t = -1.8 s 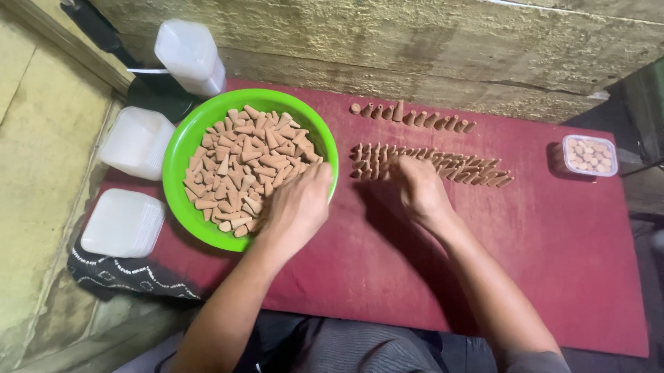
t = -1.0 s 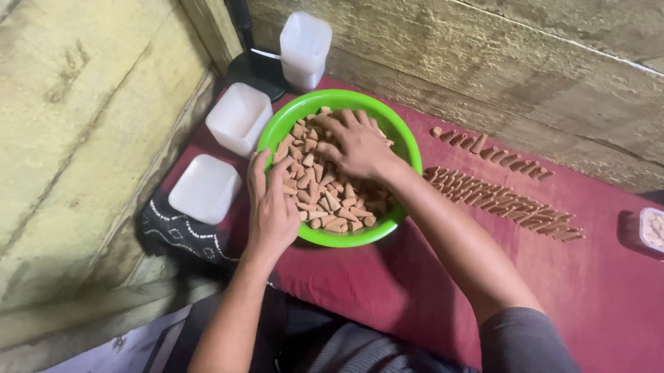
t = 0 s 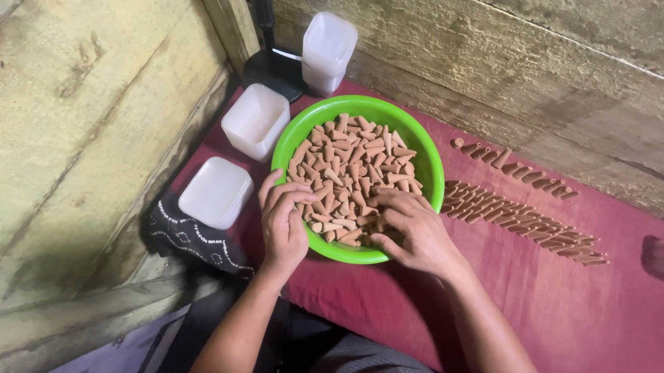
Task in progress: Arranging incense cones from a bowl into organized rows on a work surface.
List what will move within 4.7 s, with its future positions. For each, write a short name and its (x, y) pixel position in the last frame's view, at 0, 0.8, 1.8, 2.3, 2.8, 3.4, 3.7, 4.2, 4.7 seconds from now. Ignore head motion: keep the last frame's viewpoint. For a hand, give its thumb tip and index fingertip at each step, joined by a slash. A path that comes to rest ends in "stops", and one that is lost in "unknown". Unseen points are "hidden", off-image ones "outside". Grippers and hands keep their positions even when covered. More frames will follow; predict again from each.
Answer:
left hand: (291, 204)/(316, 202) (329, 183)/(325, 148) (388, 246)/(411, 227) (341, 191)/(350, 182) (341, 215)/(362, 174) (369, 223)/(376, 214) (389, 235)/(389, 229) (331, 169)/(332, 149) (315, 208)/(330, 189)
right hand: (370, 240)/(381, 233) (412, 146)/(420, 153) (409, 150)/(417, 152) (406, 153)/(414, 154) (408, 154)/(414, 155) (407, 155)/(416, 154) (407, 152)/(416, 153) (411, 151)/(418, 152) (424, 144)/(429, 146)

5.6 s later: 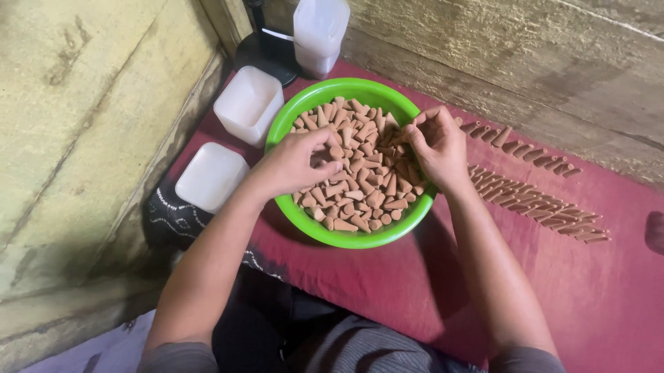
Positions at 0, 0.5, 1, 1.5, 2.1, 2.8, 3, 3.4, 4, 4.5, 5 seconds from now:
brown incense cone: (405, 134) (409, 126) (406, 110) (408, 117) (412, 113) (442, 104) (440, 105) (416, 112) (404, 117) (404, 118) (426, 108)
brown incense cone: (336, 151) (357, 124) (385, 109) (393, 116) (392, 117) hidden hidden hidden hidden hidden hidden
left hand: (336, 169)/(337, 160) (351, 137)/(363, 109) (380, 119)/(388, 103) (390, 118)/(395, 108) (389, 119)/(395, 111) (396, 172)/(402, 163) (395, 173)/(393, 164) (391, 121)/(392, 104) (392, 118)/(402, 110) (393, 119)/(403, 110) (388, 126)/(391, 109)
right hand: (410, 128)/(417, 122) (406, 130)/(411, 120) (406, 117)/(407, 93) (410, 119)/(413, 104) (411, 118)/(421, 89) (445, 104)/(456, 85) (444, 105)/(454, 85) (415, 118)/(425, 91) (408, 122)/(414, 105) (407, 123)/(413, 107) (427, 111)/(438, 89)

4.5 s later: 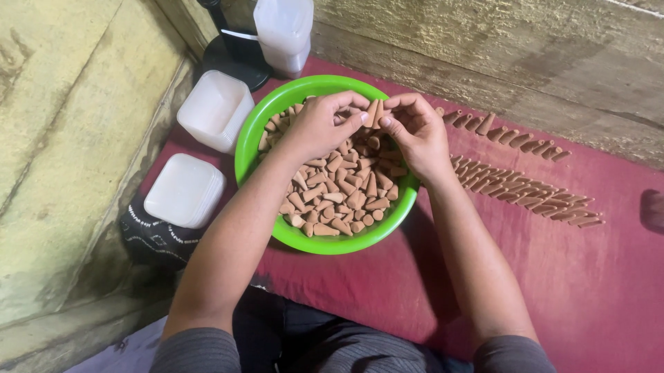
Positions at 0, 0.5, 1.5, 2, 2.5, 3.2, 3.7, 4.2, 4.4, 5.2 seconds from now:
brown incense cone: (379, 114) (400, 101) (413, 141) (413, 165) (384, 147) (382, 153) (406, 208) (483, 252) (506, 239) (493, 194)
brown incense cone: hidden hidden hidden hidden (363, 147) (372, 155) (354, 168) (439, 252) (464, 236) hidden
left hand: (366, 115)/(376, 106) (362, 123)/(364, 105) (360, 156)/(369, 130) (368, 171)/(361, 156) (357, 146)/(361, 143) (365, 154)/(374, 151) (349, 179)/(355, 159) (442, 260)/(445, 256) (463, 244)/(457, 239) (469, 194)/(473, 183)
right hand: (382, 119)/(387, 101) (402, 104)/(411, 80) (417, 141)/(423, 129) (413, 165)/(414, 150) (391, 147)/(396, 120) (380, 156)/(383, 139) (405, 210)/(401, 196) (485, 254)/(483, 247) (507, 240)/(506, 231) (487, 199)/(488, 195)

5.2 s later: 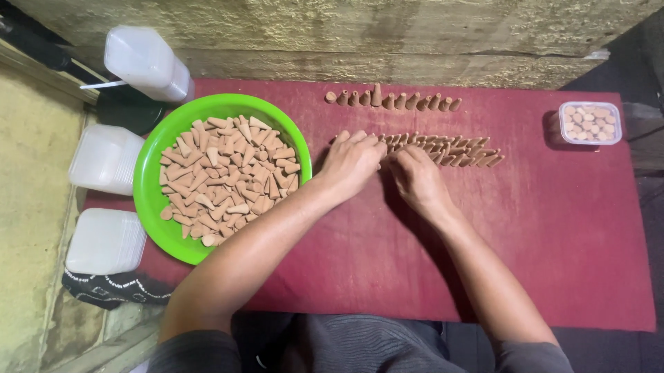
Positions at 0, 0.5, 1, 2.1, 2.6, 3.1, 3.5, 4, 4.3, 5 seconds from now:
left hand: (378, 167)/(378, 155) (375, 169)/(375, 155) (375, 169)/(374, 156) (298, 208)/(302, 205) (194, 245)/(206, 246) (169, 247)/(189, 261) (170, 251)/(190, 259) (171, 248)/(190, 254) (173, 251)/(194, 254) (179, 250)/(198, 261)
right hand: (389, 168)/(388, 165) (387, 166)/(385, 160) (387, 168)/(390, 160) (347, 181)/(358, 188) (187, 174)/(173, 135) (213, 231)/(216, 200) (151, 187)/(140, 158) (202, 244)/(202, 223) (219, 248)/(209, 213) (193, 166)/(180, 144)

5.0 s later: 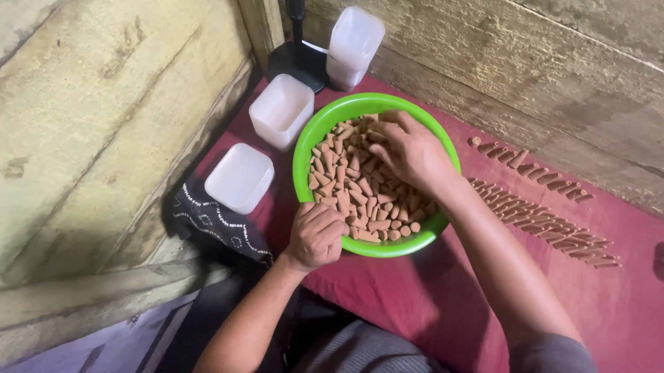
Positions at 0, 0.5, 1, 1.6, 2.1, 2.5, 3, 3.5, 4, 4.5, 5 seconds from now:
brown incense cone: hidden hidden hidden hidden (419, 155) (459, 141) (452, 144) (450, 144) stops
left hand: (336, 220)/(343, 236) (338, 219)/(348, 233) (342, 219)/(355, 231) (355, 210)/(360, 213) (357, 213)/(364, 212) (364, 198)/(371, 199) (384, 145)/(388, 141) (385, 167)/(388, 166) (369, 138)/(376, 128) (376, 147)/(383, 135) (378, 153)/(378, 143)
right hand: (371, 151)/(371, 127) (360, 210)/(375, 169) (384, 198)/(371, 179) (420, 182)/(419, 175) (416, 161)/(417, 142) (457, 146)/(460, 130) (449, 148)/(452, 132) stops

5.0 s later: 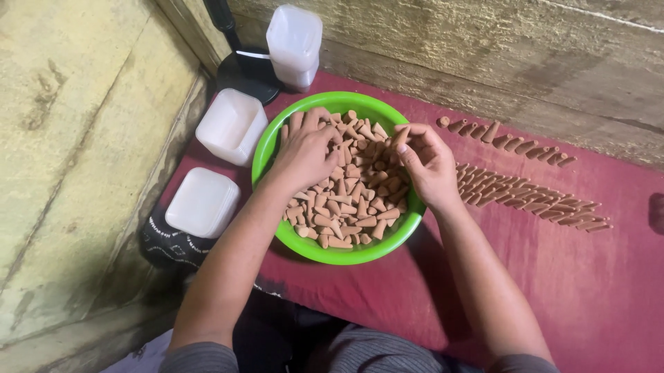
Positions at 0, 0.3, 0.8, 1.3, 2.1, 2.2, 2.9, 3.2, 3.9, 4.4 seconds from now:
brown incense cone: (399, 140) (398, 140) (394, 136) (385, 143) (419, 254) (438, 276) (525, 241) (525, 213) (509, 205) hidden
brown incense cone: hidden (348, 149) (374, 135) (376, 143) (296, 218) (318, 248) (506, 231) (519, 208) (502, 201) (504, 205)
left hand: (336, 156)/(335, 145) (345, 160)/(339, 150) (368, 139)/(370, 128) (367, 146)/(374, 137) (300, 223)/(294, 209) (316, 254)/(312, 239) (503, 237)/(509, 230) (515, 212)/(517, 207) (497, 207)/(498, 201) (495, 216)/(494, 206)
right hand: (399, 145)/(399, 125) (396, 147)/(397, 125) (396, 142)/(395, 125) (391, 146)/(390, 132) (415, 258)/(413, 252) (438, 283)/(435, 273) (528, 245)/(531, 239) (522, 220)/(530, 213) (510, 210)/(515, 204) (520, 215)/(524, 209)

